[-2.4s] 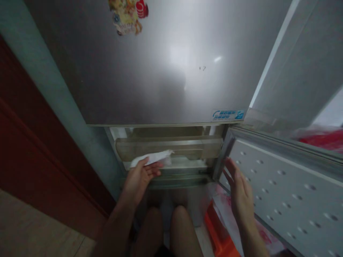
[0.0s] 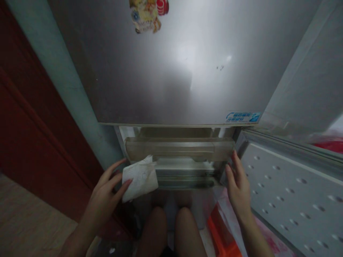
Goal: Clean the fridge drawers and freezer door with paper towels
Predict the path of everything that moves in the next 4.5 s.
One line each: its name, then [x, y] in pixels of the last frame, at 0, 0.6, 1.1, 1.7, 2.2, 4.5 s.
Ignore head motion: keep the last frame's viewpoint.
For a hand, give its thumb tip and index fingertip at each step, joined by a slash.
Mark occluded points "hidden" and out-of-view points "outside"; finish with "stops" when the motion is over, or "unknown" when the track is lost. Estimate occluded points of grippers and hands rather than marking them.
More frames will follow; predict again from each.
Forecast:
white paper towel: [140, 178] [153, 173] [154, 158] [159, 155] [159, 154] [136, 214]
translucent brownish freezer drawer: [180, 148] [177, 147] [176, 142] [175, 142] [175, 142] [176, 134]
clear plastic freezer drawer: [178, 174] [178, 174] [178, 174] [178, 174] [178, 174] [174, 159]
left hand: [131, 180]/[131, 181] [144, 171]/[143, 173] [149, 157]/[146, 160] [153, 152]/[151, 154] [153, 151]/[151, 152] [131, 209]/[134, 205]
right hand: [227, 167]/[234, 152] [216, 163]/[230, 148] [206, 151]/[219, 138] [201, 148]/[211, 136] [200, 148]/[208, 136] [189, 165]/[185, 167]

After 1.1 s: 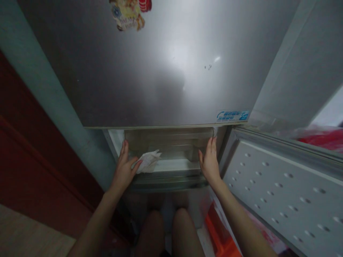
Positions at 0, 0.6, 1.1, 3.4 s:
white paper towel: [147, 161] [153, 157] [153, 156] [131, 221]
translucent brownish freezer drawer: [169, 143] [168, 143] [168, 143] [169, 135]
clear plastic freezer drawer: [169, 176] [169, 176] [169, 176] [166, 161]
left hand: [141, 160]/[139, 163] [146, 155]/[144, 156] [146, 153]/[145, 154] [125, 216]/[129, 211]
right hand: [200, 151]/[212, 137] [195, 148]/[204, 135] [194, 148]/[202, 135] [183, 166]/[179, 168]

